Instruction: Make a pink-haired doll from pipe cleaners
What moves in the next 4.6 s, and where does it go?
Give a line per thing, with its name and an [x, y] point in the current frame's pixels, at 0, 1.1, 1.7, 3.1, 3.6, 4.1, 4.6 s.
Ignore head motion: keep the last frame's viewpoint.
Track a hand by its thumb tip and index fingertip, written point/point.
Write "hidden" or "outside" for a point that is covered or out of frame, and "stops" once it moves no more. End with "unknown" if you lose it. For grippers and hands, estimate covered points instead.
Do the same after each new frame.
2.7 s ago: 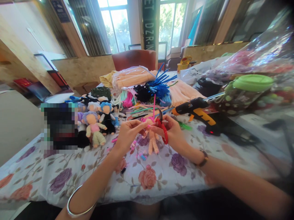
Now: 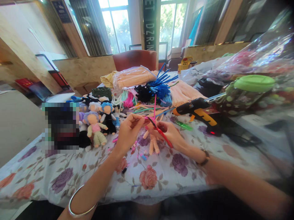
right hand: [149, 132]/[154, 133] [150, 132]/[159, 134] [150, 131]/[153, 133] [149, 131]/[153, 135] [149, 131]/[152, 134] [149, 132]/[157, 135] [150, 134]/[160, 132]

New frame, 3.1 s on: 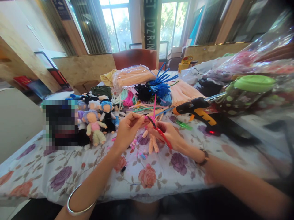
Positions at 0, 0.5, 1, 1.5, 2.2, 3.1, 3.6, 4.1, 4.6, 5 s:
right hand: [148, 130]/[152, 134] [148, 130]/[151, 133] [149, 131]/[156, 134] [150, 133]/[160, 131] stops

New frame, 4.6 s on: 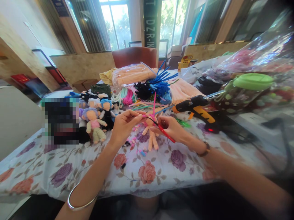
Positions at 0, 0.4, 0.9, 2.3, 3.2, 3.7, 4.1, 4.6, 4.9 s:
red-handled scissors: [162, 129] [162, 129] [161, 129] [160, 130] [160, 130] [161, 129] [161, 129] [162, 126] [170, 122]
right hand: [150, 131]/[162, 129] [150, 130]/[160, 129] [150, 131]/[159, 130] [150, 127]/[159, 127] [149, 129]/[157, 131] [150, 128]/[159, 130] [150, 129]/[159, 130] [151, 123]/[161, 126] [170, 120]/[173, 121]

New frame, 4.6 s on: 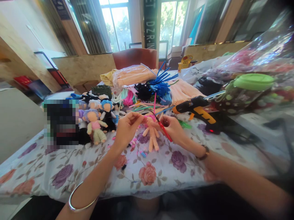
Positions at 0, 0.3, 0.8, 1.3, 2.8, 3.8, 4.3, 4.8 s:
red-handled scissors: [162, 127] [170, 123] [172, 136] hidden [173, 136] [165, 122] [162, 129] [161, 130]
left hand: [144, 117]/[143, 118] [141, 116]/[139, 116] [135, 119]/[138, 122] [142, 123]/[147, 125] [145, 117]/[146, 122] [140, 117]/[141, 120] stops
right hand: [151, 124]/[162, 127] [171, 121]/[173, 122] [167, 127]/[169, 131] [149, 124]/[148, 127] [170, 132]/[175, 131] [154, 124]/[161, 124] [151, 133]/[157, 131] [150, 134]/[157, 133]

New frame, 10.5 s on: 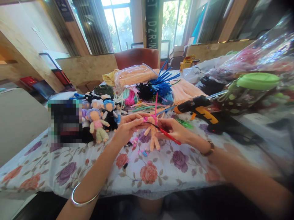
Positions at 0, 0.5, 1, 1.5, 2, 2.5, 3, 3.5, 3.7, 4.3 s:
red-handled scissors: [164, 133] [165, 131] [165, 133] [165, 133] [161, 133] [155, 141] [182, 129] [181, 144] [176, 145] [176, 145]
left hand: [145, 120]/[145, 123] [142, 119]/[142, 122] [143, 120]/[143, 124] [144, 120]/[143, 124] [141, 116]/[140, 120] [125, 110]/[127, 113] [127, 112]/[128, 113] [134, 112]/[135, 114] [140, 115]/[141, 116] [152, 125]/[152, 127]
right hand: [154, 137]/[161, 133] [155, 136]/[162, 132] [154, 137]/[163, 133] [154, 137]/[164, 133] [152, 134]/[163, 132] [155, 138]/[160, 139] [181, 129]/[187, 135] [177, 133]/[176, 137] [162, 121]/[161, 124] [151, 125]/[152, 126]

